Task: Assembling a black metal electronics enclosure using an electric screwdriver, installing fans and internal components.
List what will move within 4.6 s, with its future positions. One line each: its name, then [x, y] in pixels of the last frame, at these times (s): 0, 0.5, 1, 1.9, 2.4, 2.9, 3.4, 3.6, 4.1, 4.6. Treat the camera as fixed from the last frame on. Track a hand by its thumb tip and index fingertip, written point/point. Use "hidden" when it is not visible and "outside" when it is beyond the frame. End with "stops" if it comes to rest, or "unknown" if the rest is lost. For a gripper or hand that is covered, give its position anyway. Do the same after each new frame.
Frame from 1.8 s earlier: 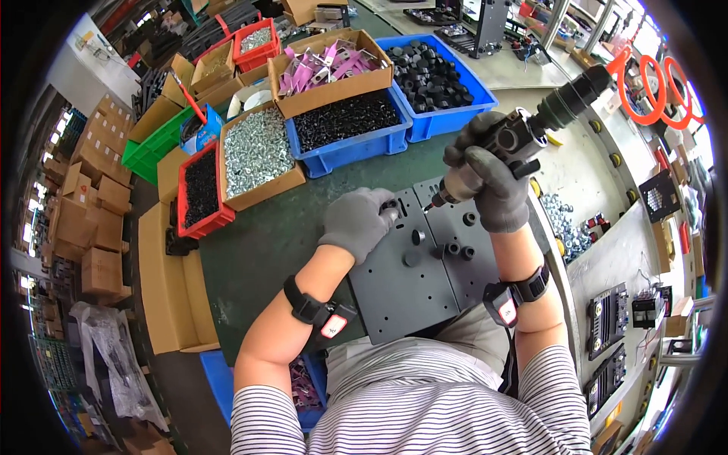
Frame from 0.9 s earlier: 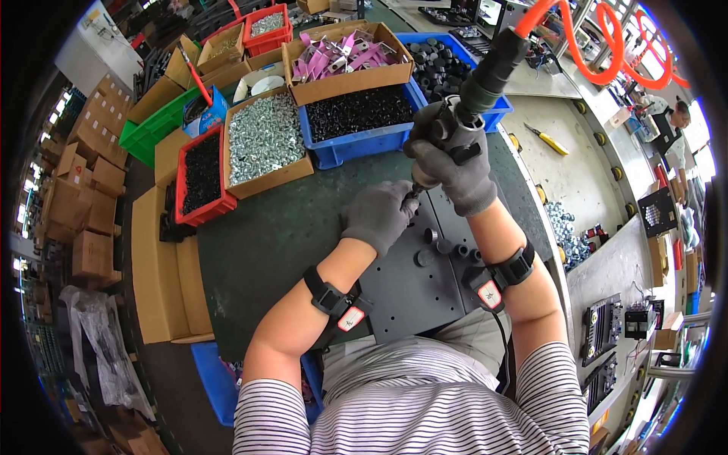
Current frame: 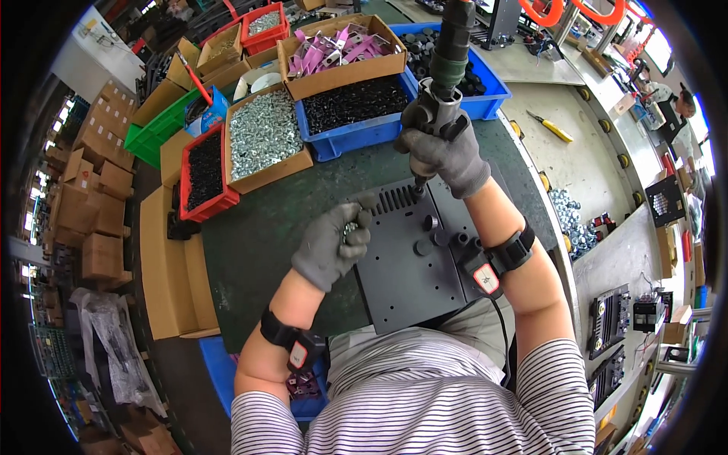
pneumatic screwdriver with orange hose: [439, 105] [485, 113] [594, 250] [610, 276] [613, 281] [607, 253] [590, 204] [568, 153] [474, 99] [452, 92]
black rubber foot: [430, 223] [430, 223] [430, 223] [430, 223] [430, 223] [423, 223] [416, 223] [419, 200] [442, 183] [437, 182]
handful of small silver screws: [348, 232] [362, 247] hidden hidden hidden hidden hidden hidden hidden hidden
left hand: [354, 207]/[372, 202] [367, 219]/[382, 215] [419, 247]/[442, 244] [457, 254]/[480, 252] [459, 256]/[480, 256] [450, 234]/[454, 225] [410, 233]/[408, 214] [423, 210]/[419, 191] [442, 189]/[433, 180] [442, 190]/[430, 180]
right hand: [404, 135]/[406, 121] [438, 133]/[442, 108] [560, 280]/[546, 224] [589, 305]/[590, 256] [600, 301]/[601, 257] [604, 264]/[594, 222] [569, 216]/[556, 172] [536, 167]/[523, 133] [437, 129]/[439, 122] [426, 123]/[424, 104]

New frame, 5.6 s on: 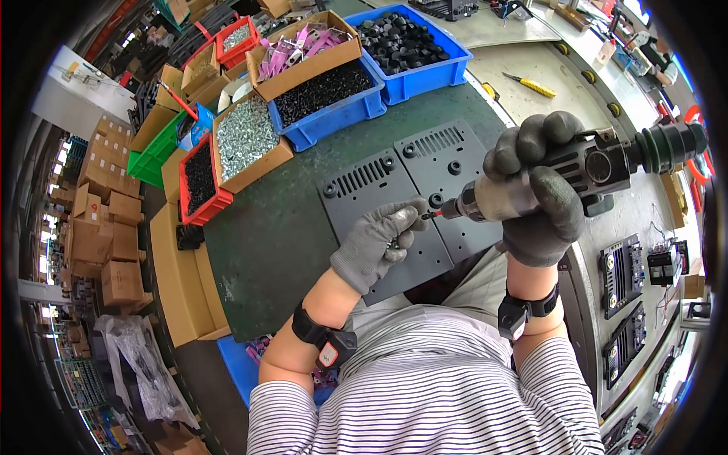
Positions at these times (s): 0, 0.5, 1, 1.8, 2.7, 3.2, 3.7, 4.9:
pneumatic screwdriver with orange hose: [563, 176] [567, 190] [567, 200] [586, 123] [478, 53] [472, 50] [579, 159] [617, 212]
black rubber foot: [454, 168] [454, 168] [454, 168] [455, 167] [461, 132] stops
black rubber foot: [453, 204] [453, 204] [453, 204] [453, 204] [453, 204] [453, 204] [453, 204] [507, 217]
left hand: [410, 210]/[423, 206] [410, 215]/[429, 214] [411, 202]/[427, 224] [452, 172]/[447, 155] [460, 140]/[453, 131] [393, 124]/[410, 122] [405, 196]/[430, 204] [506, 220]/[506, 211]
right hand: [548, 191]/[558, 119] [543, 203]/[560, 140] [546, 213]/[558, 151] [576, 115]/[574, 89] [453, 70]/[456, 55] [453, 71]/[454, 54] [552, 175]/[567, 119] [601, 208]/[614, 177]

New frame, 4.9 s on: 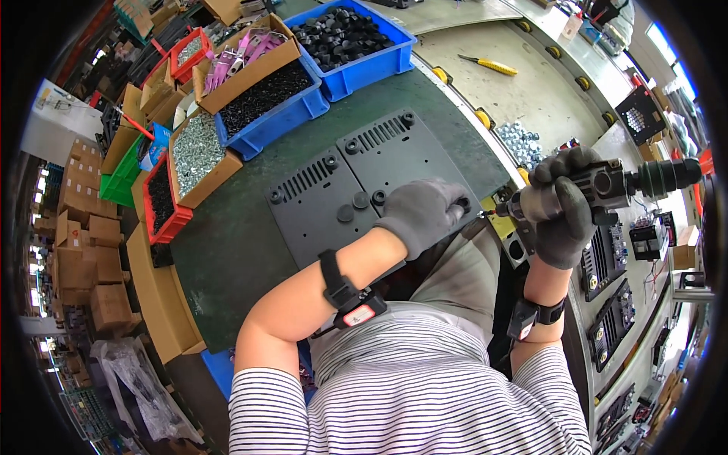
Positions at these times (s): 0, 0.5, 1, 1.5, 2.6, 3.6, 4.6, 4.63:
pneumatic screwdriver with orange hose: [582, 191] [544, 144] [539, 140] [571, 209] [547, 196] [410, 172] [484, 183] [483, 181]
black rubber foot: [379, 198] [379, 198] [379, 198] [379, 198] [391, 215] hidden [411, 241] [411, 241]
left hand: [461, 208]/[461, 199] [464, 206]/[466, 199] [393, 184]/[411, 187] [384, 203]/[391, 235] [396, 226]/[393, 207] [414, 251]/[398, 241] [345, 226]/[357, 210] [345, 227]/[358, 212]
right hand: [562, 188]/[577, 151] [504, 159]/[508, 132] [497, 162]/[499, 133] [569, 229]/[574, 148] [550, 202]/[546, 144] [395, 218]/[383, 175] [458, 201]/[465, 128] [459, 200]/[465, 127]

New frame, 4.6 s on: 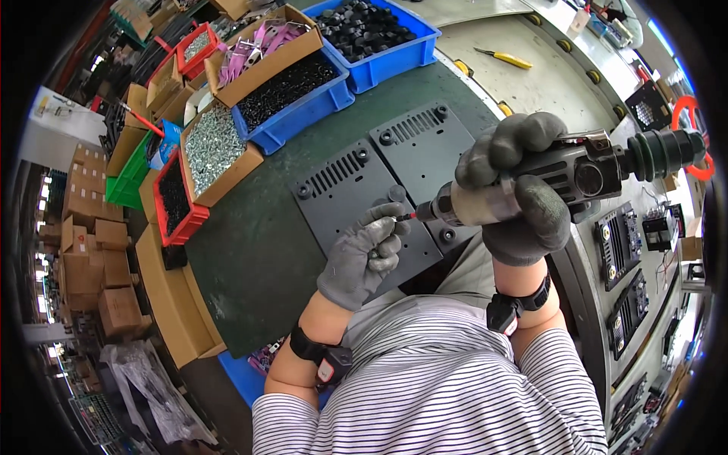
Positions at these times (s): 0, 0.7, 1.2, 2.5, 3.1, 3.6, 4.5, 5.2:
pneumatic screwdriver with orange hose: [551, 177] [540, 178] [548, 179] [491, 210] [528, 200] [527, 201] [547, 209] [507, 238]
black rubber foot: [397, 195] [397, 195] [396, 192] [429, 250] stops
black rubber foot: [381, 205] [381, 205] [381, 205] [381, 205] [381, 205] [381, 205] [384, 214] [363, 267]
left hand: [383, 222]/[396, 206] [397, 239]/[420, 233] [404, 201]/[396, 190] [388, 229]/[396, 218] [364, 223]/[384, 212] [375, 228]/[397, 235] [399, 224]/[396, 227] [346, 251]/[336, 234]
right hand: [530, 194]/[531, 125] [563, 184]/[549, 135] [563, 170]/[551, 134] [424, 244]/[435, 218] [497, 226]/[504, 158] [521, 220]/[513, 133] [561, 217]/[557, 156] [487, 258]/[487, 188]

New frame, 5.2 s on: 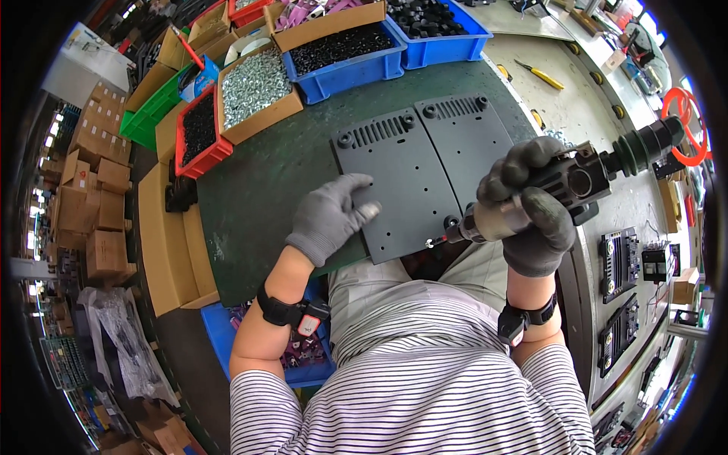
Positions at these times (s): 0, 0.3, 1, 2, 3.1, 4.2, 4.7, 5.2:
pneumatic screwdriver with orange hose: [552, 190] [511, 189] [411, 179] [345, 197] [472, 240] [468, 211] [465, 210] [467, 218]
black rubber foot: [389, 224] [374, 246] [385, 253] hidden [406, 237] stops
left hand: [374, 206]/[365, 189] [387, 256]/[384, 229] [395, 255]/[381, 240] [399, 254]/[377, 253] [404, 190]/[407, 156] [206, 144]/[201, 140] [189, 131]/[189, 134] [277, 137]/[290, 138]
right hand: [535, 204]/[537, 147] [470, 213]/[476, 150] [366, 221]/[362, 193] [344, 242]/[321, 200] [460, 252]/[443, 226] [461, 230]/[451, 206] [462, 228]/[450, 204] [467, 248]/[449, 210]

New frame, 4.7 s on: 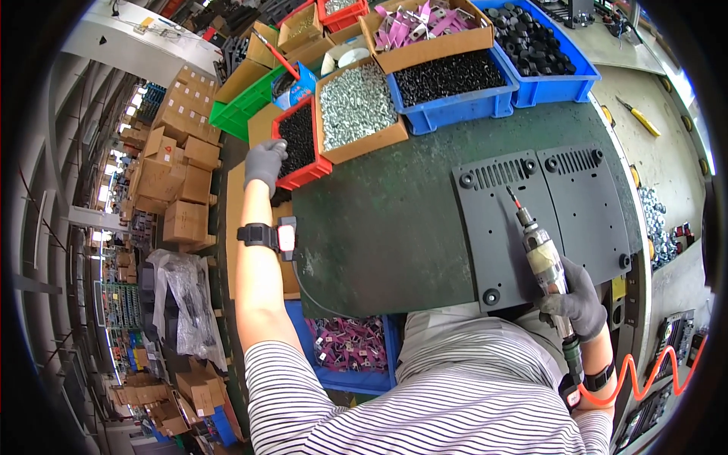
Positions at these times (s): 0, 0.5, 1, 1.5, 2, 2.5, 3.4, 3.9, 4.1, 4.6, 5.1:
pneumatic screwdriver with orange hose: [552, 284] [551, 295] [559, 360] [569, 368] [579, 370] [577, 374] [579, 381] [568, 369] [567, 366] [570, 363] [559, 369]
left hand: [285, 141]/[285, 143] [381, 175]/[394, 177] [509, 231]/[519, 244] [556, 254]/[551, 260] [562, 239]/[569, 250] [574, 259]/[578, 270] [547, 242]/[559, 242] [535, 239]/[544, 234] [537, 240]/[545, 237] [536, 248]/[546, 241] [521, 249]/[533, 259]
right hand: [544, 306]/[540, 273] [542, 328]/[537, 280] [537, 398]/[546, 338] [548, 399]/[563, 343] [558, 400]/[575, 348] [556, 404]/[573, 357] [559, 410]/[575, 365] [551, 392]/[569, 349] [552, 388]/[567, 348] [556, 385]/[571, 342] [544, 408]/[552, 347]

